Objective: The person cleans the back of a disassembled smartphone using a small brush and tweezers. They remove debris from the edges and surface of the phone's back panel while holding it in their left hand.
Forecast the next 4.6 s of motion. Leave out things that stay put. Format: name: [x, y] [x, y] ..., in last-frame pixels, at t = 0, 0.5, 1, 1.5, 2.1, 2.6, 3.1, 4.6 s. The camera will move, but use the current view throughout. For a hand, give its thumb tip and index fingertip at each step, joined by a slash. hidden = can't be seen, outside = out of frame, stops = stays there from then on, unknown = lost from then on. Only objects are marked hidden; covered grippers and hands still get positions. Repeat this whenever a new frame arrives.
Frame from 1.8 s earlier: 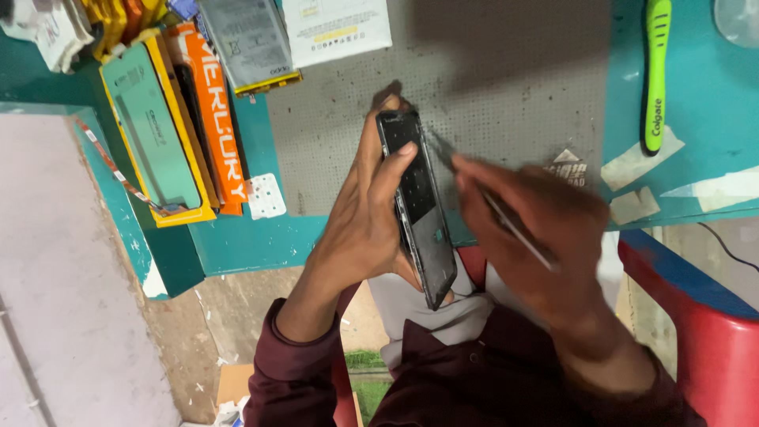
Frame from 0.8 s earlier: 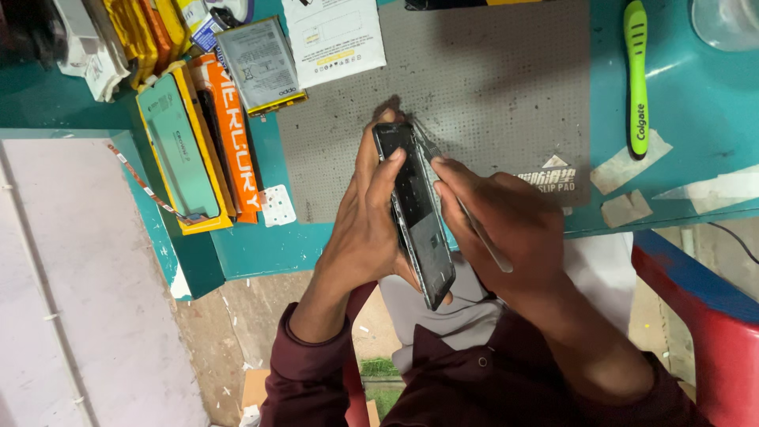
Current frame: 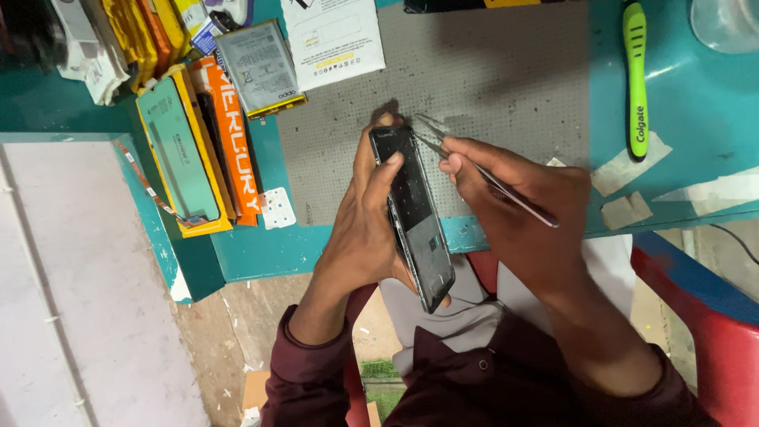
black disassembled smartphone frame: [413, 218] [412, 216] [412, 215] [419, 211] [418, 204] [421, 205] [420, 200] [444, 183]
metal tweezers: [489, 178] [487, 173] [494, 174] [499, 168] [498, 161] [499, 197] [494, 194] [508, 182]
left hand: [456, 280]/[398, 152] [454, 269]/[393, 156] [454, 254]/[395, 152] [458, 278]/[401, 154] [453, 286]/[400, 148] [458, 268]/[403, 152] [461, 265]/[400, 143] [460, 260]/[426, 121]
right hand: [451, 167]/[455, 141] [452, 164]/[456, 139] [452, 157]/[452, 133] [456, 149]/[461, 124] [457, 144]/[459, 120] [462, 175]/[462, 147] [466, 182]/[463, 154] [481, 172]/[484, 140]

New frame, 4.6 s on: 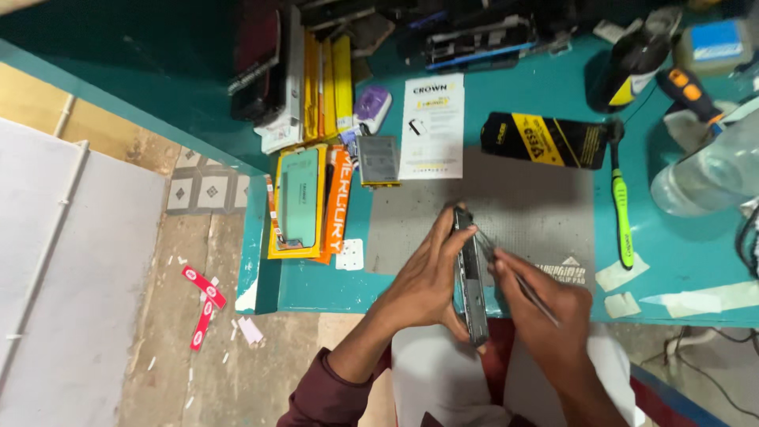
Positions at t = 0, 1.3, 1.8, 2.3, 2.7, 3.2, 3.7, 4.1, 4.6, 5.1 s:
metal tweezers: [519, 281] [528, 275] [524, 264] [526, 279] [521, 263] [524, 254] [529, 254] [529, 253] [533, 256] [541, 275]
left hand: [473, 346]/[467, 229] [480, 337]/[478, 226] [481, 302]/[476, 223] [458, 273]/[479, 228] [475, 268]/[476, 229] [496, 318]/[476, 229] [490, 308]/[473, 234] [495, 324]/[475, 229] [482, 283]/[474, 231] [492, 320]/[475, 231]
right hand: [501, 271]/[504, 250] [506, 260]/[509, 241] [507, 257]/[507, 238] [510, 269]/[510, 251] [504, 249]/[504, 229] [503, 237]/[506, 221] [506, 237]/[509, 221] [508, 237]/[510, 222] [509, 236]/[513, 223] [513, 255]/[511, 239]

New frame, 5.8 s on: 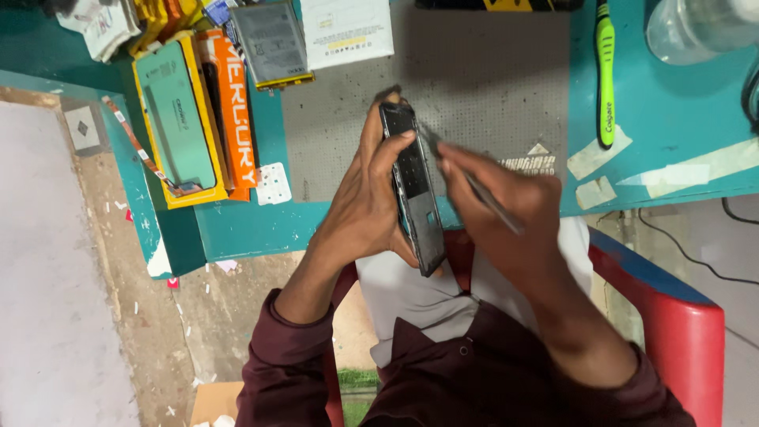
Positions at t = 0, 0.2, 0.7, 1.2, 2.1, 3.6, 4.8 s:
metal tweezers: [471, 183] [482, 225] [474, 202] [469, 165] [467, 167] [479, 201] [510, 165]
left hand: [440, 226]/[408, 132] [437, 214]/[409, 136] [433, 206]/[408, 135] [435, 221]/[405, 136] [428, 194]/[408, 133] [425, 198]/[411, 132] [440, 272]/[386, 143]
right hand: [447, 172]/[446, 148] [452, 203]/[456, 180] [449, 182]/[449, 155] [444, 153]/[446, 129] [440, 148]/[443, 126] [452, 182]/[453, 159] [531, 182]/[501, 137]

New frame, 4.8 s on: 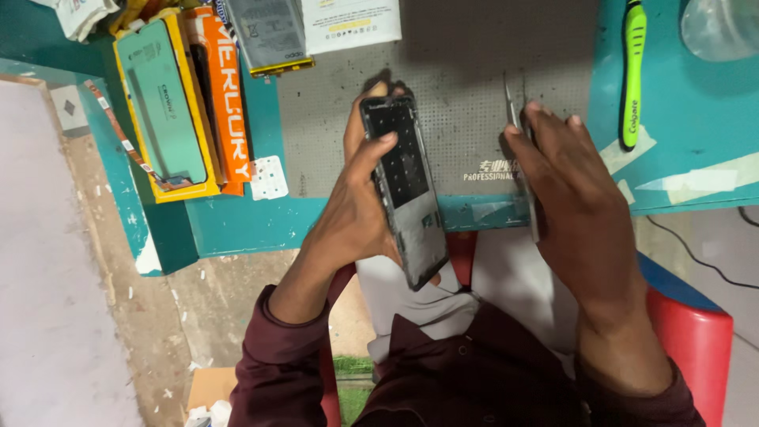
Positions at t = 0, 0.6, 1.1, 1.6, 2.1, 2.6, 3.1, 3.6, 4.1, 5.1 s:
black disassembled smartphone frame: [406, 191] [390, 206] [387, 226] [400, 243] [401, 235] [421, 263] [414, 279] [413, 267] [417, 274] [407, 278]
metal tweezers: [522, 160] [504, 153] stops
green and black Colgate toothbrush: [634, 26] [646, 56] [522, 292] [494, 307] [481, 319] [498, 273] [544, 227] [651, 83] stops
left hand: [442, 270]/[389, 134] [448, 241]/[355, 165] [452, 263]/[349, 189] [447, 325]/[366, 224] [434, 327]/[382, 217] [421, 353]/[405, 222] [399, 371]/[397, 233] [414, 361]/[387, 220] [435, 345]/[397, 230] [409, 366]/[384, 236]
right hand: [539, 177]/[510, 130] [673, 128]/[672, 56] [507, 280]/[498, 244] [497, 294]/[480, 260] [484, 302]/[462, 266] [499, 266]/[474, 220] [530, 221]/[498, 185] [570, 224]/[589, 182] [533, 192]/[549, 155] [567, 263]/[598, 234]

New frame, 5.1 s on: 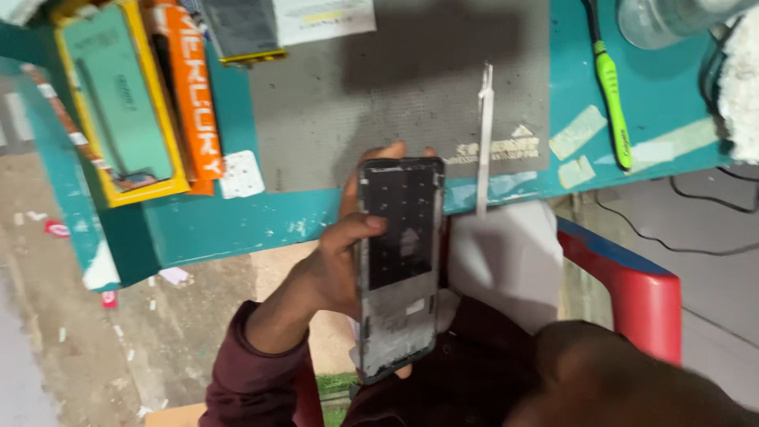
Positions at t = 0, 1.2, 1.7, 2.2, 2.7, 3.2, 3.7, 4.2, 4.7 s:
black disassembled smartphone frame: [400, 267] [422, 299] [424, 294] [431, 293] [429, 297] [431, 291] [431, 288] stops
left hand: [404, 359]/[381, 221] [407, 385]/[410, 306] [403, 377]/[410, 293] [423, 353]/[420, 310] [438, 333]/[433, 309] [424, 320]/[429, 214] [428, 317]/[429, 221] [424, 322]/[410, 302] [433, 334]/[420, 299]
right hand: [546, 238]/[572, 208] [464, 211]/[484, 198] [491, 193]/[482, 182] [471, 209]/[474, 192] [472, 225]/[472, 209] [490, 211]/[471, 200] [468, 216]/[469, 201] [484, 205]/[468, 187] [472, 198]/[469, 180]

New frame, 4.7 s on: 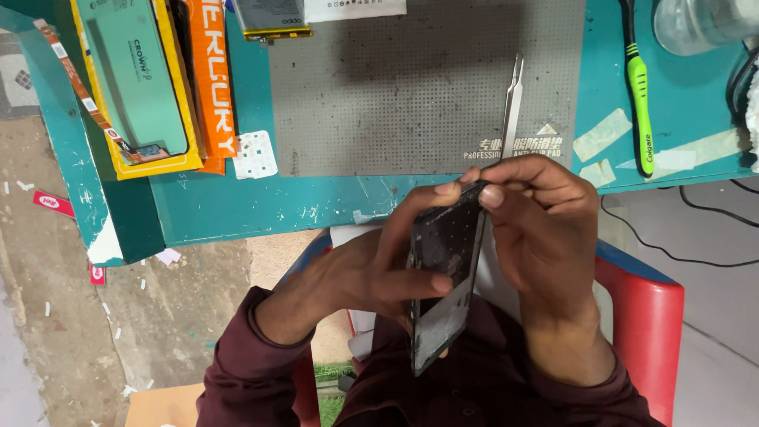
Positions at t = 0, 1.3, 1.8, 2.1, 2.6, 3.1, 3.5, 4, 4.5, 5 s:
black disassembled smartphone frame: [447, 275] [438, 269] [437, 258] [430, 243] [429, 238] [428, 232] [418, 244] [413, 260] [453, 290] [461, 299]
metal tweezers: [511, 126] [511, 126] [518, 117] [529, 148] [512, 128] [512, 110] [507, 105] stops
clear plastic spray bottle: [706, 20] [706, 20] [706, 20] [706, 20] [706, 20] [706, 20] [706, 20] [699, 238] [540, 246] [538, 241]
left hand: [441, 328]/[443, 293] [431, 349]/[427, 242] [436, 345]/[426, 226] [430, 332]/[418, 200] [435, 334]/[416, 200] [418, 327]/[412, 190] [435, 325]/[403, 195] [428, 357]/[396, 208] [440, 381]/[453, 250] [442, 395]/[470, 264]
right hand: [494, 192]/[494, 173] [521, 137]/[535, 130] [527, 126]/[537, 114] [563, 154]/[573, 114] [544, 139]/[548, 102] [546, 107]/[533, 65] outside outside [502, 249]/[548, 192] [499, 249]/[545, 179]

